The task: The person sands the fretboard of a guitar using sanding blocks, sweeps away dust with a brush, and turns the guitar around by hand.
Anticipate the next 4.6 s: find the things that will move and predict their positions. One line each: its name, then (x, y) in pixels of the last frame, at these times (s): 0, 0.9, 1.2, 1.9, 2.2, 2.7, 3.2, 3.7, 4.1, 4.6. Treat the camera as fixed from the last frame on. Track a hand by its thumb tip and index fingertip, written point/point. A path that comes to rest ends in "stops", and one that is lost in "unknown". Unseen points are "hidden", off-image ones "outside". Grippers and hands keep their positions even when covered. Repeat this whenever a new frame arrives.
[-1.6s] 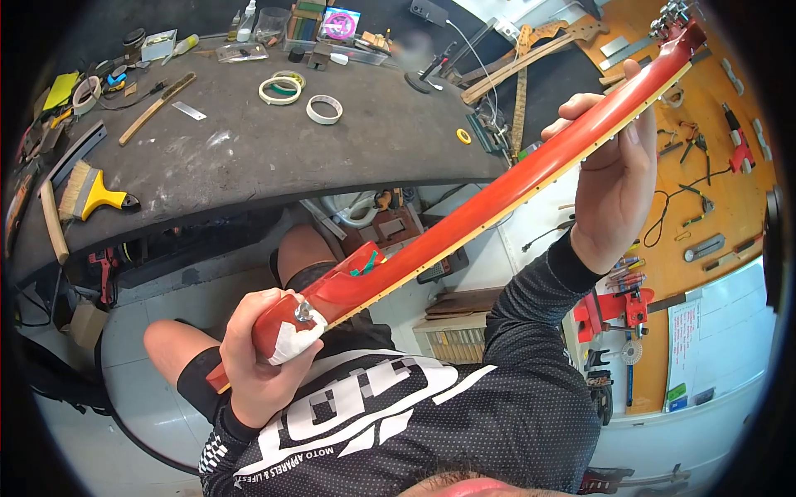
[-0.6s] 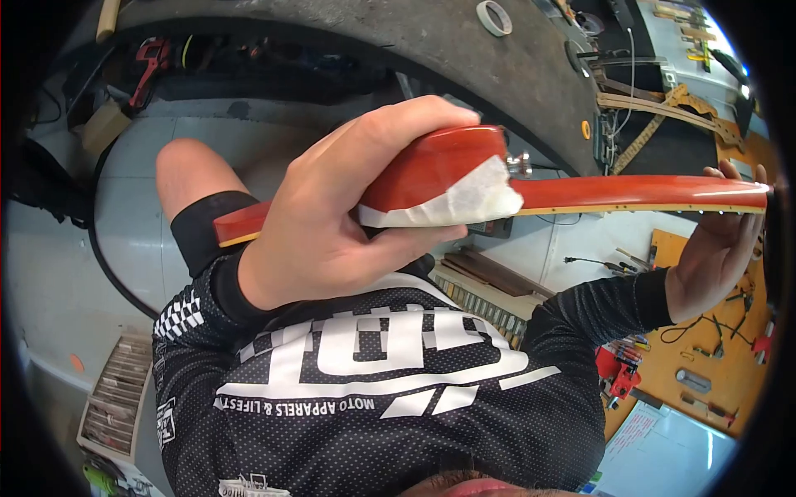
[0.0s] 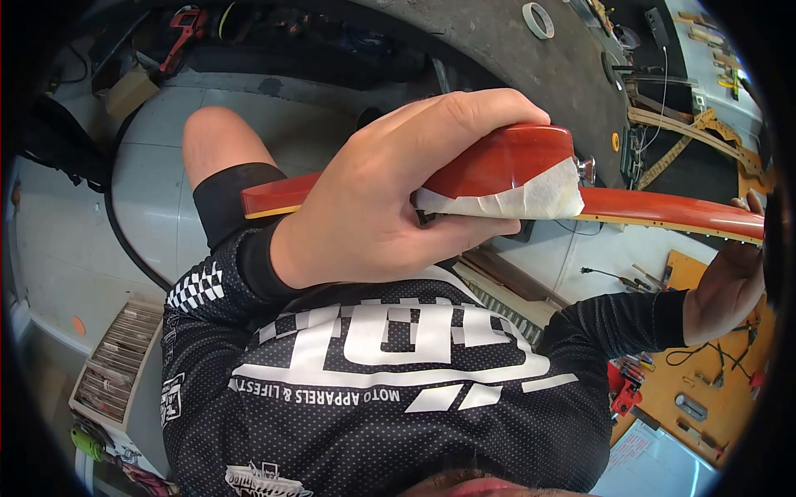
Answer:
red sunburst electric guitar: (572, 201) (418, 14) outside outside outside outside outside outside stops
left hand: (489, 226)/(534, 114) outside outside outside (517, 31)/outside (649, 99)/(652, 18) (623, 328)/(629, 238) unknown
right hand: (767, 260)/(762, 211) outside outside outside outside outside outside unknown

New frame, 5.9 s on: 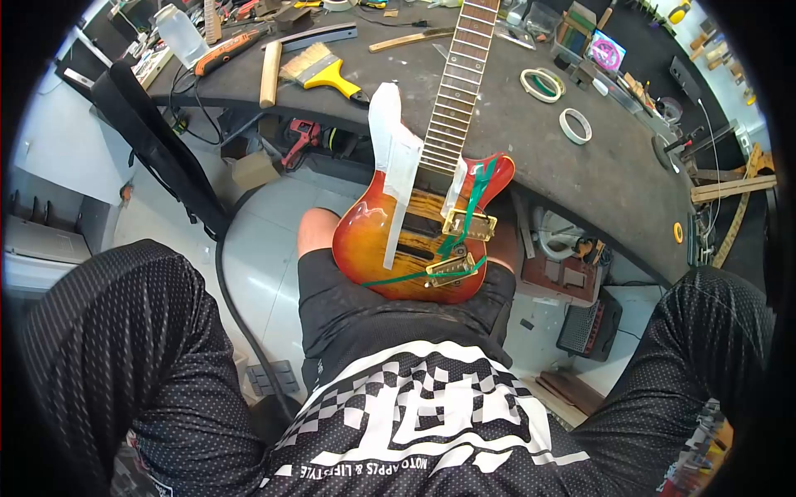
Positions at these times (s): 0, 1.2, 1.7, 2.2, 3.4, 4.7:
long metal sanding beam: (312, 37) (312, 37) (315, 37) outside (407, 135) (415, 127)

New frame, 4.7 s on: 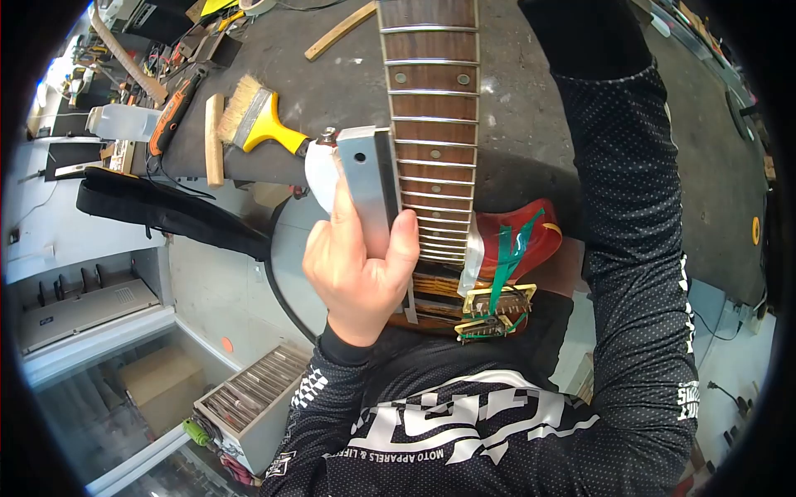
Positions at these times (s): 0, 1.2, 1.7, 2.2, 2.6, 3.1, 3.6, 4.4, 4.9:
long metal sanding beam: (378, 214) (370, 180) (370, 196) (368, 211) (371, 215) (363, 171) (362, 174) (367, 146) (364, 185)
left hand: (406, 202)/(342, 156) (411, 194)/(330, 139) (408, 211)/(338, 164) (396, 216)/(341, 173) (396, 220)/(345, 179) (392, 177)/(344, 136) (393, 187)/(339, 144) (398, 153)/(352, 109) (397, 192)/(345, 152)

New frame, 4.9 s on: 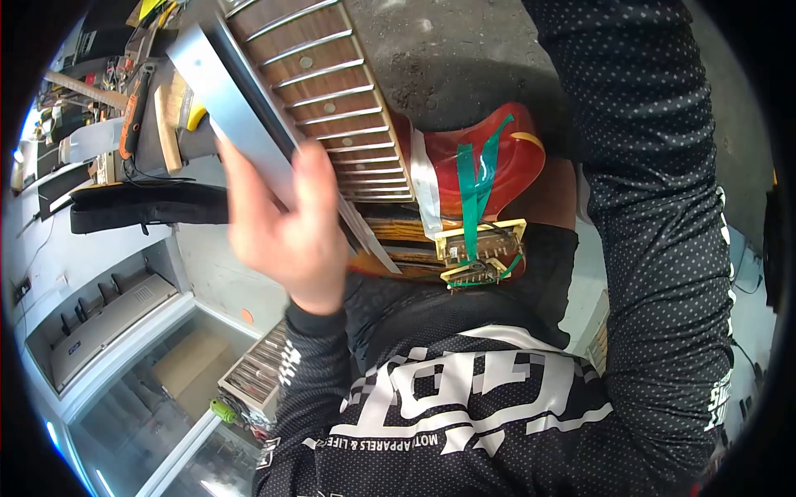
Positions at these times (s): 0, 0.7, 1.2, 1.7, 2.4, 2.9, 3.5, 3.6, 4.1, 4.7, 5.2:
long metal sanding beam: (259, 137) (219, 66) (254, 129) (261, 138) (265, 144) (227, 76) (276, 149) (231, 74) outside (252, 125) (212, 61)
left hand: (296, 134)/(235, 107) (259, 55)/(201, 31) (291, 123)/(226, 92) (291, 117)/(230, 85) (290, 126)/(228, 95) (281, 85)/(203, 59) (306, 144)/(229, 105) (287, 88)/(198, 56) (238, 6)/outside (293, 116)/(189, 74) (263, 69)/(170, 32)

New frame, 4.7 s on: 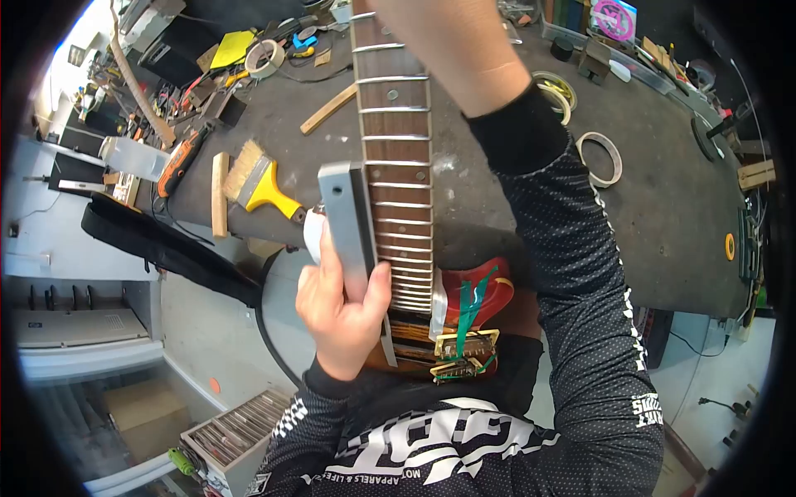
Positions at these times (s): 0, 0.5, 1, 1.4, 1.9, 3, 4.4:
red sunburst electric guitar: hidden (407, 247) (406, 247) (404, 243) (403, 243) (387, 226) (368, 229)
long metal sanding beam: (354, 248) (343, 199) (339, 160) (335, 94) (341, 165) (324, 8) outside
left hand: (375, 248)/(323, 198) (372, 217)/(317, 159) (372, 165)/(314, 92) (367, 116)/(316, 43) (372, 169)/(315, 96) (359, 13)/outside outside

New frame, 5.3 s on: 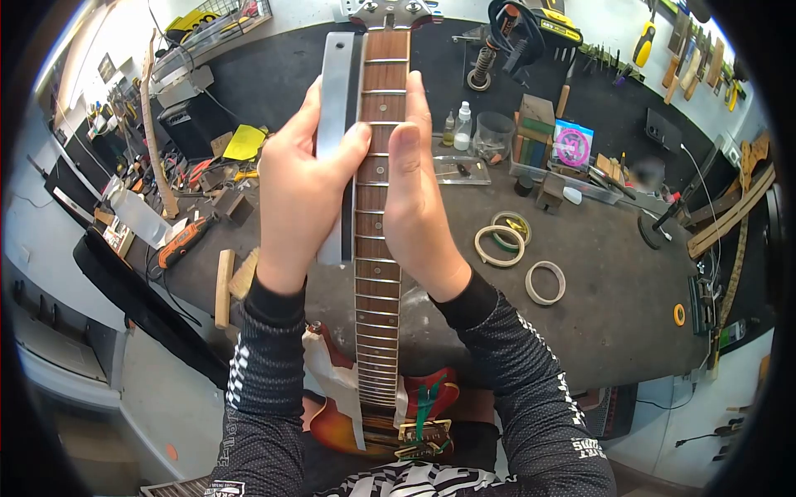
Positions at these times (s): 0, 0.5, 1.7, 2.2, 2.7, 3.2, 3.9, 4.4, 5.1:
red sunburst electric guitar: (377, 348) (381, 350) (381, 353) (371, 357) (368, 359) (372, 353) (386, 352) (390, 351) (396, 351)
long metal sanding beam: (337, 142) (338, 147) (339, 151) (341, 153) (341, 178) (335, 193) (340, 175) (343, 142) (341, 173)
left hand: (365, 132)/(352, 79) (365, 134)/(359, 85) (363, 161)/(347, 109) (364, 166)/(349, 116) (367, 189)/(348, 130) (361, 180)/(338, 122) (364, 147)/(347, 93) (373, 135)/(355, 82) (369, 147)/(354, 95)
right hand: (411, 128)/(409, 84) (409, 112)/(409, 66) (431, 125)/(400, 80) (432, 120)/(402, 76) (432, 118)/(400, 78) (425, 127)/(404, 85) (426, 125)/(418, 78) (423, 129)/(413, 80) (423, 131)/(415, 84)

